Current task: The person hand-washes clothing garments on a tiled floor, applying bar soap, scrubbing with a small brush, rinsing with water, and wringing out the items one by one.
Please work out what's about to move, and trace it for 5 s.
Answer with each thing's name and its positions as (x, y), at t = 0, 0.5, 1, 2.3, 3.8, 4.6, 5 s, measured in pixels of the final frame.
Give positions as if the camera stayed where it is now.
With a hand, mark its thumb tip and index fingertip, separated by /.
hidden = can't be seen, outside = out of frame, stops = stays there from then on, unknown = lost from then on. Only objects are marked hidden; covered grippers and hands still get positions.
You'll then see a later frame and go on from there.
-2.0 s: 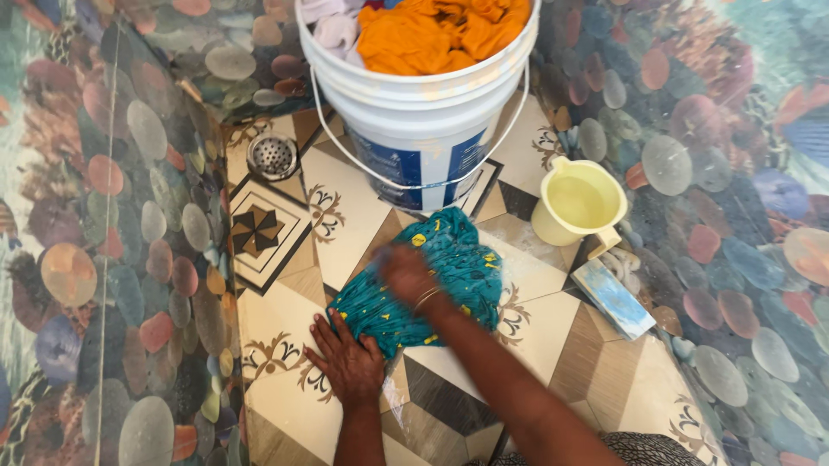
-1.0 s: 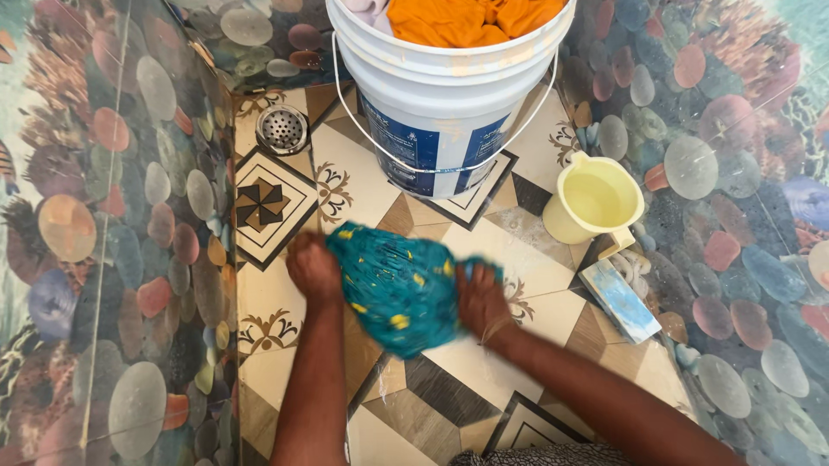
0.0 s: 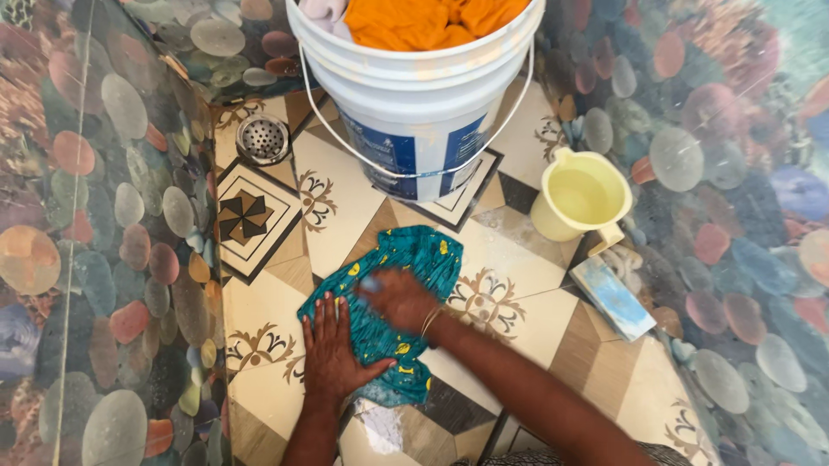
teal garment with yellow print: (385, 311) (383, 312) (386, 305) (386, 305) (374, 289) (396, 309) (384, 326)
blue soap bar: (370, 285) (403, 224) (445, 213) (380, 241) (507, 229) stops
left hand: (394, 363)/(336, 299) (393, 358)/(337, 299) (392, 357)/(335, 301) (387, 352)/(336, 297) (349, 331)/(318, 308) (386, 318)/(380, 307) (362, 316)/(374, 310)
right hand: (373, 297)/(362, 278) (389, 244)/(384, 238) (426, 228)/(425, 218) (380, 254)/(372, 247) (420, 292)/(421, 273) (394, 307)/(399, 296) (378, 304)/(384, 303)

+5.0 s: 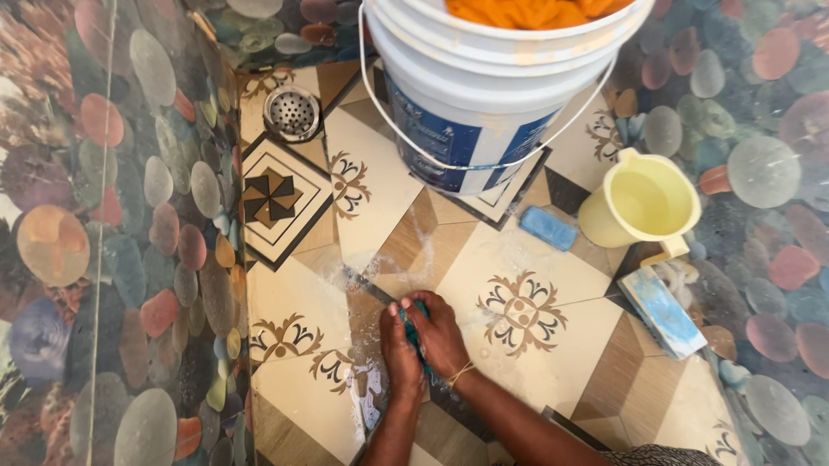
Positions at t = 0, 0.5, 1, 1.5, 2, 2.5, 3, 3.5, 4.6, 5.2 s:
teal garment with yellow print: (414, 324) (403, 317) (410, 331) (394, 323) (394, 321) (406, 338) (403, 327) (400, 316) (391, 297) (390, 306)
left hand: (391, 312)/(402, 305) (389, 311)/(396, 310) (386, 309)/(401, 316) (372, 326)/(389, 330) (380, 319)/(384, 313) (389, 331)/(403, 331) (383, 312)/(392, 316) (386, 319)/(399, 317) (376, 320)/(386, 305) (382, 312)/(377, 303)
right hand: (411, 301)/(415, 299) (409, 316)/(403, 308) (398, 307)/(400, 311) (405, 321)/(402, 324) (385, 316)/(392, 316) (400, 317)/(411, 332) (395, 320)/(397, 320) (403, 307)/(406, 319) (397, 318)/(397, 314) (387, 312)/(395, 293)

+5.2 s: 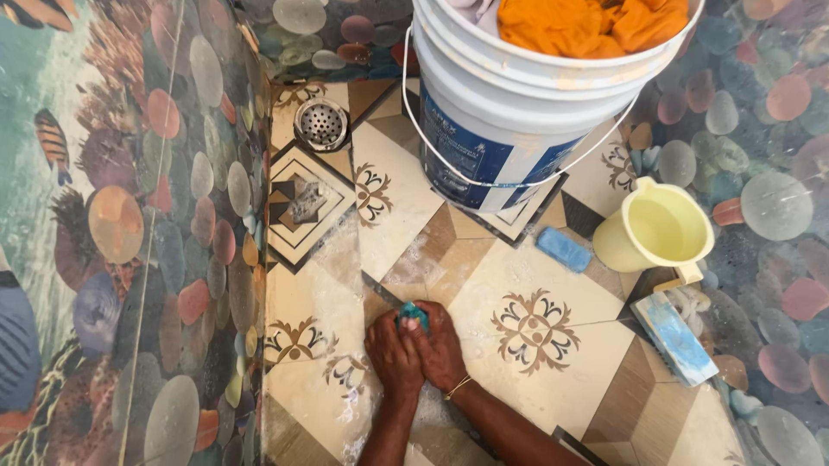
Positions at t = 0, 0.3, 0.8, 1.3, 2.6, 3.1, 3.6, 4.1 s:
teal garment with yellow print: (412, 316) (402, 310) (420, 327) (417, 339) (402, 333) (398, 326) (416, 325) (406, 323)
left hand: (404, 321)/(399, 312) (403, 321)/(402, 324) (408, 325)/(389, 296) (410, 313)/(403, 294) (425, 350)/(371, 306) (431, 345)/(379, 296) (447, 363)/(398, 306) (448, 344)/(397, 294)
right hand: (409, 321)/(416, 303) (411, 305)/(419, 306) (416, 345)/(414, 299) (409, 353)/(405, 312) (398, 345)/(399, 306) (397, 321)/(396, 307) (405, 349)/(408, 303) (402, 326)/(404, 297)

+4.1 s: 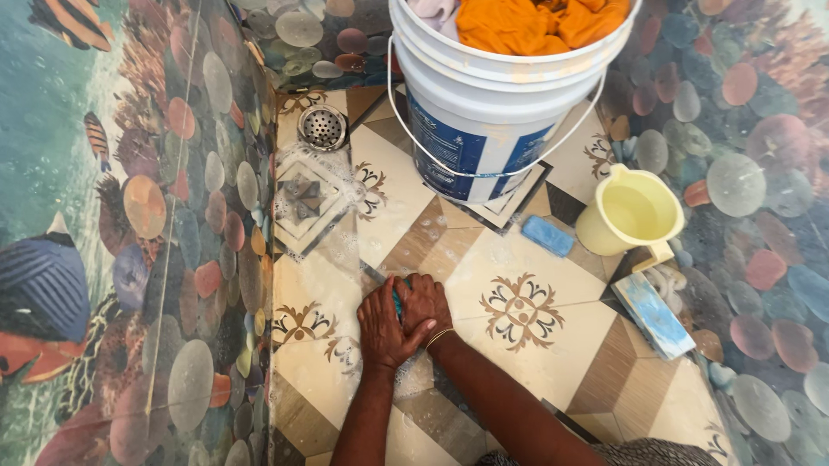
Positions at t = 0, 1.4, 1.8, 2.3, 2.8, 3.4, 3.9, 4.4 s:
teal garment with yellow print: (398, 304) (380, 297) (374, 286) (389, 311) (399, 290) (410, 324) (414, 307) (408, 273)
left hand: (435, 321)/(388, 277) (407, 316)/(368, 283) (402, 313)/(365, 280) (364, 313)/(379, 310) (382, 302)/(382, 293) (389, 286)/(391, 295) (404, 281)/(400, 276) (398, 281)/(392, 280)
right hand: (394, 308)/(396, 282) (377, 302)/(381, 279) (369, 294)/(377, 278) (384, 310)/(388, 285) (399, 292)/(401, 279) (395, 280)/(407, 283) (399, 274)/(416, 267) (414, 265)/(419, 269)

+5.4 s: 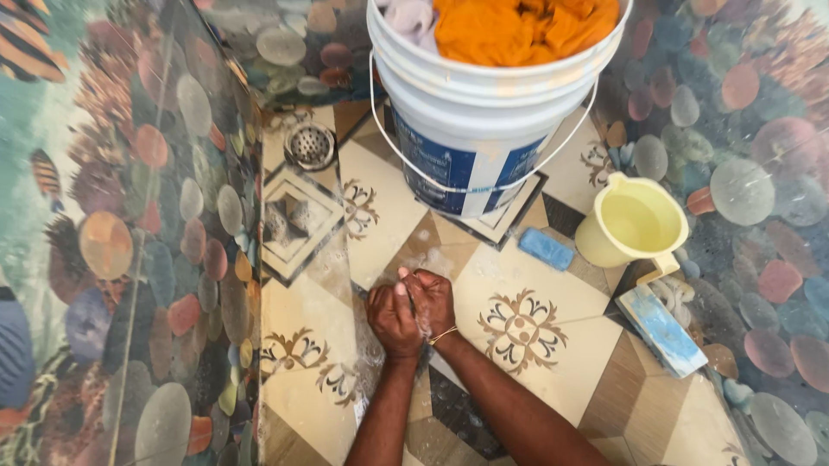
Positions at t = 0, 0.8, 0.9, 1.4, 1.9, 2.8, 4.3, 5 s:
teal garment with yellow print: hidden (410, 303) (411, 306) (412, 319) (412, 321) (388, 297) (400, 309) (478, 234)
left hand: (397, 283)/(405, 290) (399, 283)/(398, 280) (398, 282)/(398, 284) (392, 276)/(393, 279) (392, 276)/(393, 280) (412, 313)/(374, 281) (421, 310)/(376, 283) (485, 325)/(434, 273)
right hand: (402, 275)/(405, 292) (409, 282)/(408, 283) (409, 280)/(409, 285) (407, 270)/(413, 280) (406, 267)/(413, 280) (392, 315)/(389, 284) (402, 321)/(404, 298) (474, 249)/(488, 216)

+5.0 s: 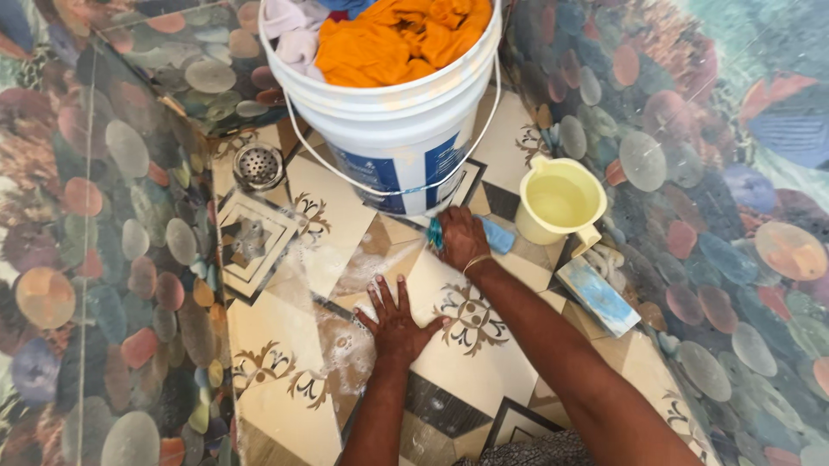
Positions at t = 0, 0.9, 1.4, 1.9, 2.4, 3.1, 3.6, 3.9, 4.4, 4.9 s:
teal garment with yellow print: (435, 233) (512, 155) stops
orange printed garment: (402, 43) (402, 43) (399, 37) (351, 160) (307, 273) (373, 306) (387, 310) (409, 323) (380, 284) (303, 279)
left hand: (450, 319)/(397, 277) (448, 307)/(405, 272) (445, 305)/(407, 273) (437, 324)/(398, 293) (279, 319)/(327, 295) (320, 330)/(341, 360) (387, 332)/(349, 297) (417, 300)/(420, 285) (327, 276)/(310, 264) (120, 243)/(104, 254)
right hand: (433, 247)/(442, 214) (538, 120)/(535, 121) (446, 55)/(463, 17) unknown

